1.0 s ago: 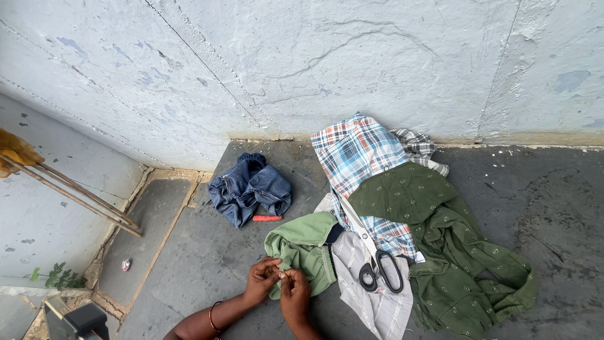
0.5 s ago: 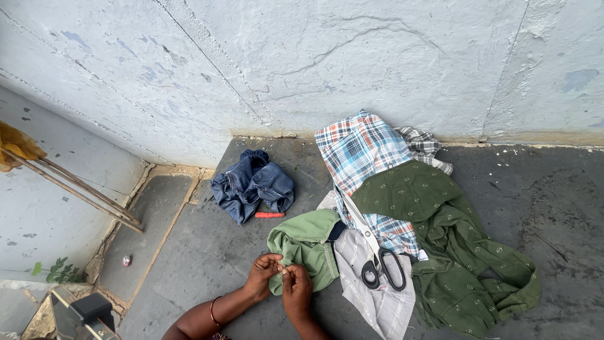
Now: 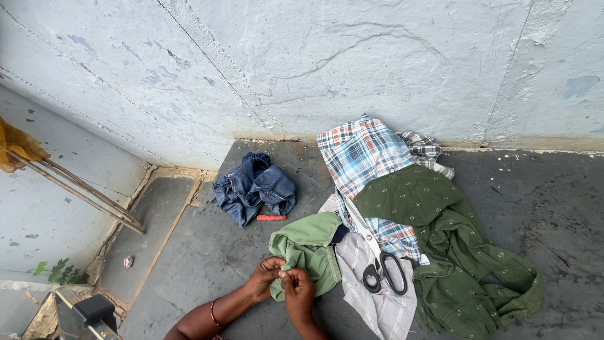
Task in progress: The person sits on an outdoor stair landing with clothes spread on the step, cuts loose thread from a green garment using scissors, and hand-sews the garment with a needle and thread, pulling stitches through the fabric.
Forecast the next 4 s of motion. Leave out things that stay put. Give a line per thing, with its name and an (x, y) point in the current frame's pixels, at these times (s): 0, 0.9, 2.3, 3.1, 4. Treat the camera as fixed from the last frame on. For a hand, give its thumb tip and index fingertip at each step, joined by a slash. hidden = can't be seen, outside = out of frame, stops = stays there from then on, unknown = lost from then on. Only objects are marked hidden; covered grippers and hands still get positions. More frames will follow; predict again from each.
sewing needle with thread: (282, 273) (278, 270) (289, 269) (280, 273) (303, 271)
left hand: (287, 268)/(291, 259) (285, 262)/(290, 253) (290, 271)/(288, 248) (289, 274)/(279, 247) (293, 279)/(288, 253)
right hand: (279, 264)/(281, 266) (274, 274)/(279, 267) (292, 267)/(293, 262) (279, 275)/(283, 274) (309, 255)/(311, 252)

